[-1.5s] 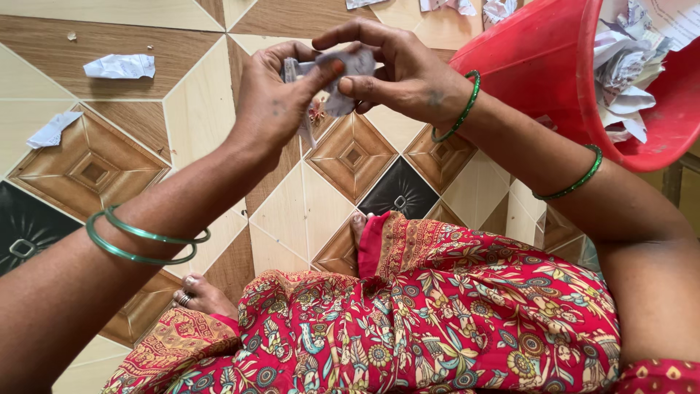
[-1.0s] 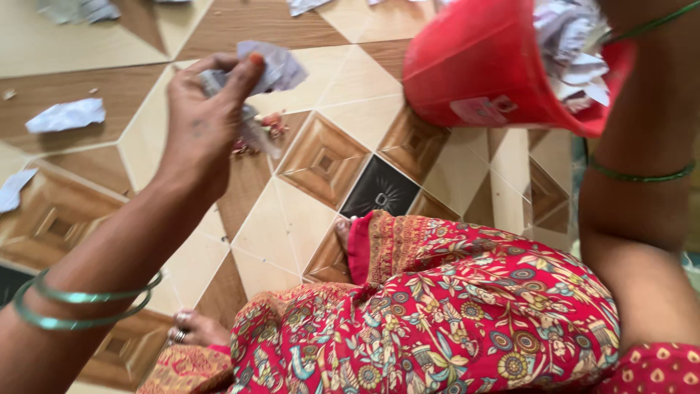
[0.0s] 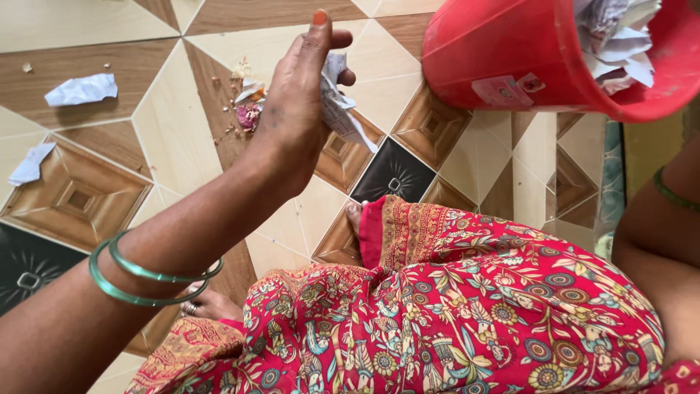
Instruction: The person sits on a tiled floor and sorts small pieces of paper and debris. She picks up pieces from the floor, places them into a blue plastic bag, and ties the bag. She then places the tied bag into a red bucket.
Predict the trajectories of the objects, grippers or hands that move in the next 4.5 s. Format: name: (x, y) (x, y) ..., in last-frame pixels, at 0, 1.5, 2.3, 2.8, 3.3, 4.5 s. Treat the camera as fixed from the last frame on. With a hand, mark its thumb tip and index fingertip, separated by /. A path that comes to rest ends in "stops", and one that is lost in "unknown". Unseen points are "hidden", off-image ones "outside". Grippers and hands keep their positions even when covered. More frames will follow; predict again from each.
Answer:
long white paper scrap: (82, 90) (141, 92) (298, 130) (340, 87) (363, 108) hidden
small white paper scrap: (31, 164) (31, 164) (78, 140) (103, 127) (326, 87) hidden
left hand: (315, 22)/(346, 41) (109, 107)/(112, 101) (184, 117)/(179, 112) (117, 121)/(117, 119) (349, 95)/(347, 95) (191, 140)/(117, 72)
right hand: (486, 56)/(479, 14) (430, 52)/(414, 2) (320, 119)/(304, 113) (359, 73)/(364, 59) (359, 96)/(360, 77) outside

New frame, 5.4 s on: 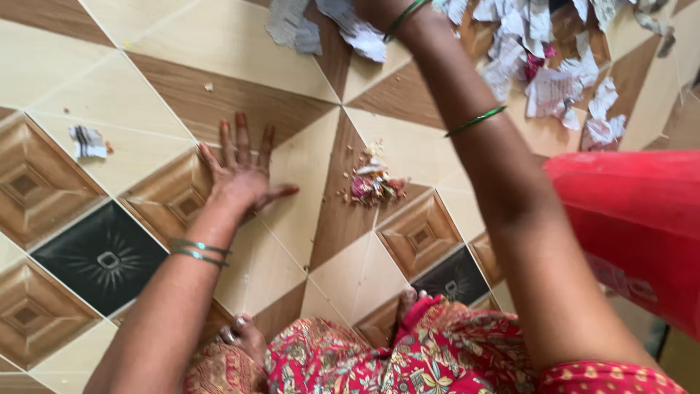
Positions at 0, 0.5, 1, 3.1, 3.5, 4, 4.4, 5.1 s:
blue plastic bag: hidden hidden (327, 185) (275, 189) stops
folded white paper piece: hidden hidden hidden hidden (462, 157) (322, 304) (304, 204) (346, 199)
left hand: (298, 190)/(269, 124) (318, 177)/(279, 122) (305, 167)/(295, 157) unknown

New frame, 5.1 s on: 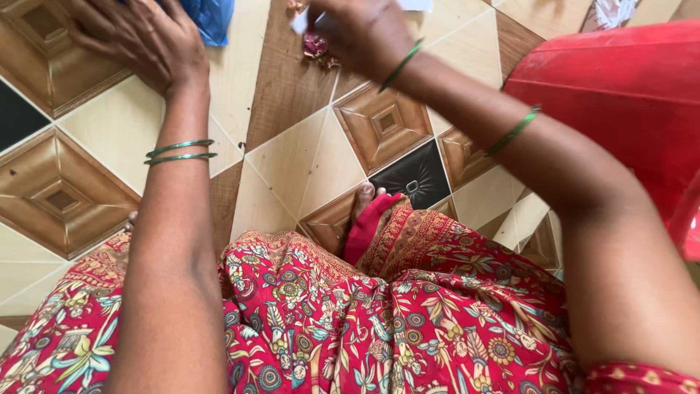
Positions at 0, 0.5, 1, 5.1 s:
folded white paper piece: (303, 22) (406, 13) (402, 15) (409, 42)
lined white paper scrap: (416, 4) outside (369, 4) (403, 19)
left hand: outside outside outside (266, 32)/outside
right hand: (327, 35)/(322, 26) (409, 23)/(402, 17) (401, 15)/(396, 5) (417, 42)/(425, 13)

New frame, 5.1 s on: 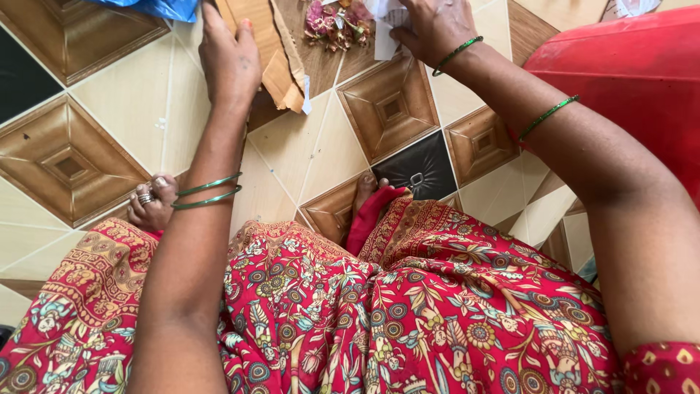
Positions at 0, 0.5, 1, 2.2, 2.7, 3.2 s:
brown cardboard piece: (268, 49) (253, 47) (294, 56) (269, 40) (286, 39) (261, 25)
folded white paper piece: (387, 31) (411, 19) (418, 28) (327, 51) hidden hidden
pile of dried flower debris: (337, 23) (337, 23) (337, 23) (310, 19) (324, 25) hidden
left hand: (246, 21)/outside (236, 20)/outside (258, 19)/outside (301, 74)/(242, 17) (310, 66)/(253, 14) (310, 61)/(255, 6)
right hand: (395, 31)/(401, 2) (427, 19)/(432, 7) (419, 15)/(418, 4) (345, 44)/(330, 27) unknown

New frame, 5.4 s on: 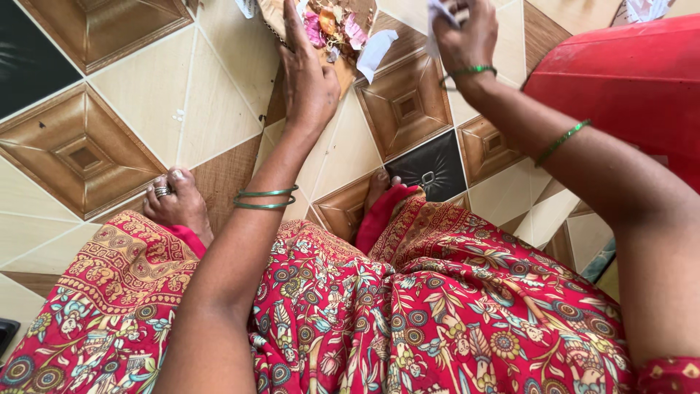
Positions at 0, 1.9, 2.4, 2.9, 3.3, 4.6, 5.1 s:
brown cardboard piece: (326, 35) (314, 35) (309, 37) (312, 35) (309, 44) (309, 35) (302, 35)
folded white paper piece: (440, 20) (417, 13) (341, 45) (344, 47) (347, 49) (337, 27) (321, 14)
lined white paper scrap: (375, 53) (341, 51) (338, 53) (335, 56) hidden (329, 69) (330, 68)
pile of dried flower debris: (332, 28) (314, 29) (307, 27) (314, 26) (312, 31) (305, 25) (297, 23)
left hand: (320, 63)/outside (309, 66)/(276, 1) (308, 66)/(276, 2) (305, 66)/(275, 3) (315, 64)/(278, 4) (308, 64)/(265, 2) (308, 61)/outside
right hand: (435, 6)/(439, 3) (412, 2)/outside (344, 33)/(345, 23) unknown

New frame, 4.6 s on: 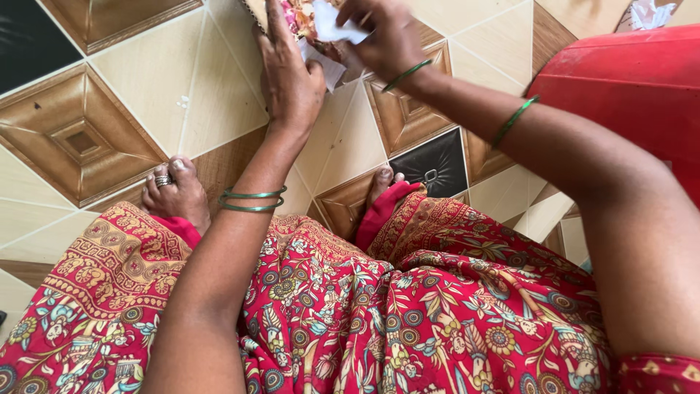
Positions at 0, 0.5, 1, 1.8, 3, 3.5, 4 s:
brown cardboard piece: (306, 31) (299, 30) (288, 31) (283, 19) outside outside outside
folded white paper piece: (337, 24) (321, 8) (397, 0) hidden hidden hidden outside
lined white paper scrap: (326, 68) (327, 67) (315, 58) (317, 16) (326, 23) (322, 9) (323, 8)
pile of dried flower debris: (303, 20) (294, 17) (292, 12) hidden outside outside outside
left hand: (304, 61)/outside (305, 58)/outside (296, 46)/outside outside/(278, 1) (302, 9)/outside outside outside
right hand: (347, 37)/(347, 20) (327, 15)/(331, 4) (395, 1)/outside (324, 62)/(331, 49) unknown

